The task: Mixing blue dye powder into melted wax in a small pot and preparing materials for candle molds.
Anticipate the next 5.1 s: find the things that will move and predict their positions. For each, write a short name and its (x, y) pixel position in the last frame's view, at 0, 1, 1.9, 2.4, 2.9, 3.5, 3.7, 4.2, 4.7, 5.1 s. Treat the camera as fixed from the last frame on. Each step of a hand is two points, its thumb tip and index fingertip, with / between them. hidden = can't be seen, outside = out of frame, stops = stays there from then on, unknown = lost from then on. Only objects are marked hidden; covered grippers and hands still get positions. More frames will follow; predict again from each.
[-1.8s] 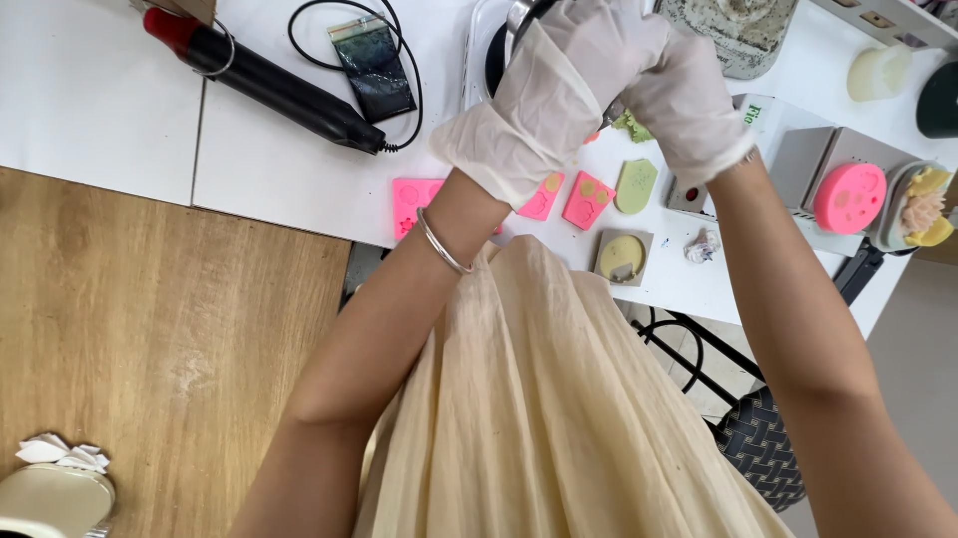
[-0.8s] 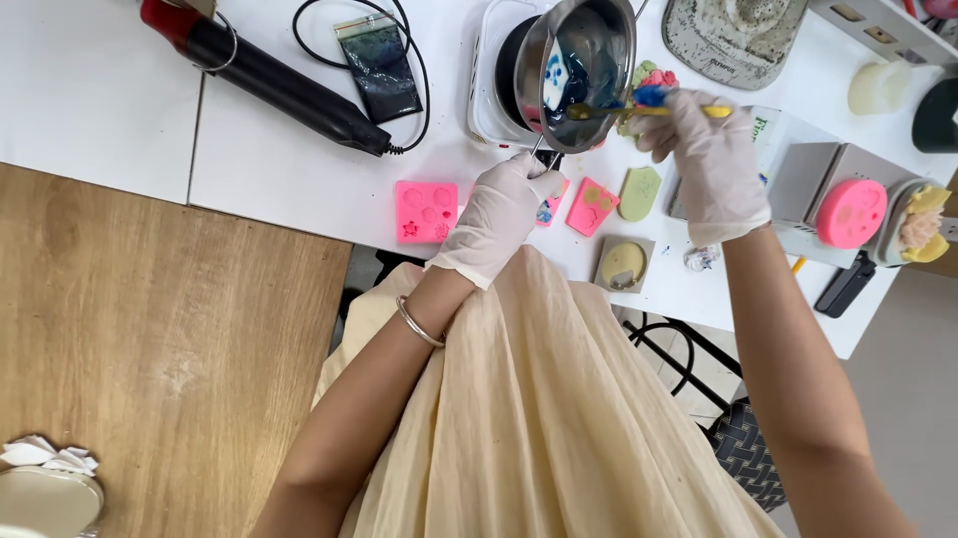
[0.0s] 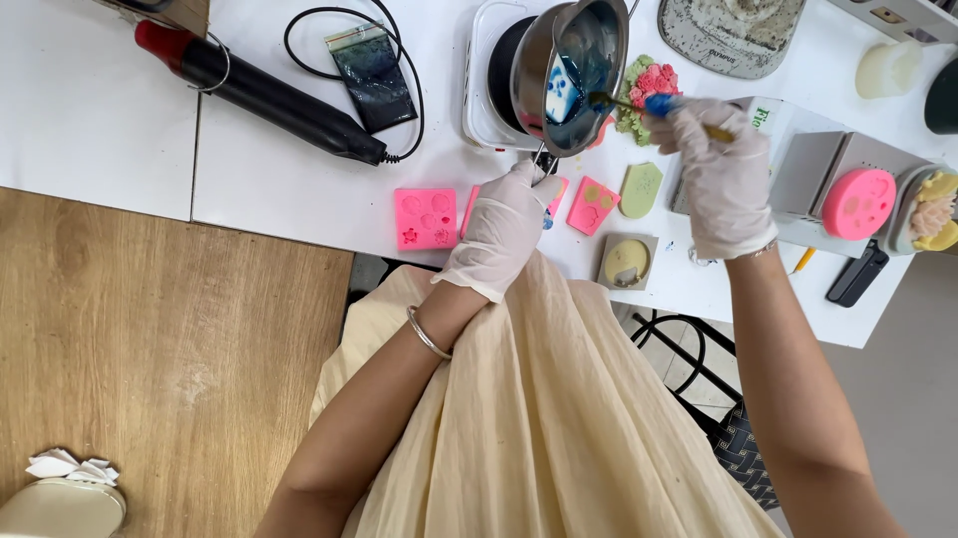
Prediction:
steel melting pot with wire handle: (573, 76) (559, 76) (569, 87) (563, 87) stops
gold stirring spoon: (656, 115) (623, 107) (599, 107) (569, 98) (572, 89) (577, 98) (580, 88) (577, 102) (573, 97) (572, 87)
blue-stained white wax block: (561, 91) (538, 90) (550, 91) (540, 99) (543, 90) (547, 102) (546, 94) (539, 96) (535, 100) (540, 91)
left hand: (559, 180)/(549, 184) (549, 179)/(549, 194) (551, 185)/(553, 202) stops
right hand: (679, 117)/(670, 116) (616, 113)/(624, 102) (606, 124)/(606, 102) (579, 114)/(580, 100) (577, 99)/(577, 84) (576, 103)/(577, 93) (584, 93)/(588, 86) (576, 105)/(579, 94) (566, 108)/(573, 93) (572, 95)/(576, 82)

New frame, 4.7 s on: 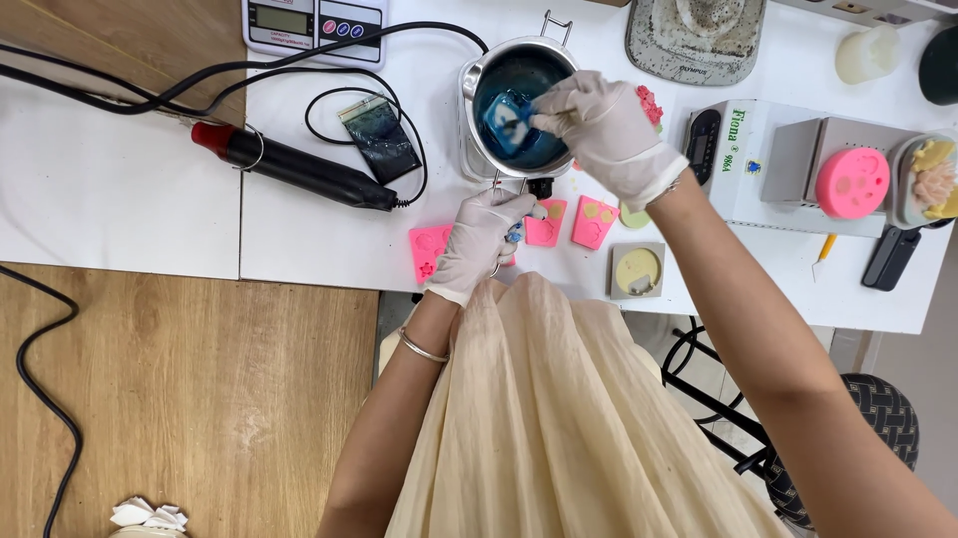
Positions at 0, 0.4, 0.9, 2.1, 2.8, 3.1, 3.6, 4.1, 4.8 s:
gold stirring spoon: (539, 115) (536, 107) (540, 115) (528, 121) (540, 108) (544, 115) (588, 94) (605, 128) (605, 128)
left hand: (530, 198)/(534, 213) (532, 200)/(534, 214) (532, 198)/(533, 216) (529, 197)/(528, 215) (528, 199)/(532, 211) (530, 200)/(532, 211) (526, 197)/(527, 201) (401, 158)/(461, 155) (438, 130)/(580, 139)
right hand: (535, 126)/(539, 111) (538, 113)/(540, 101) (539, 124)/(541, 108) (532, 123)/(537, 115) (542, 114)/(550, 105) (544, 118)/(554, 108) (607, 69)/(593, 90) (779, 74)/(672, 70) (829, 192)/(710, 159)

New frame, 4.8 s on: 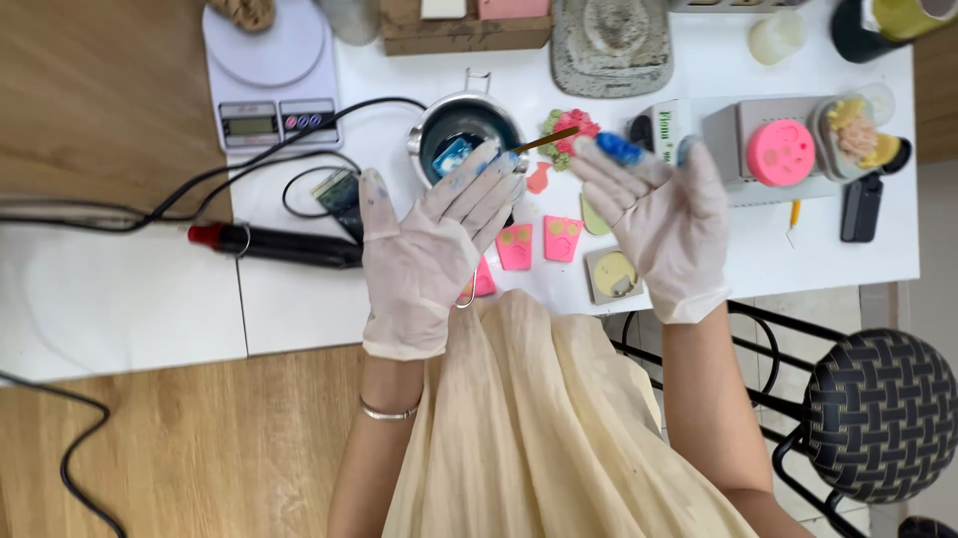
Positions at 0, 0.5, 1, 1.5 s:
left hand: (363, 175)/(483, 154) (445, 158)/(530, 169) (483, 199)/(533, 204) (650, 255)/(657, 256)
right hand: (701, 147)/(608, 145) (806, 250)/(775, 227) (788, 229)/(768, 224) (678, 244)/(690, 228)

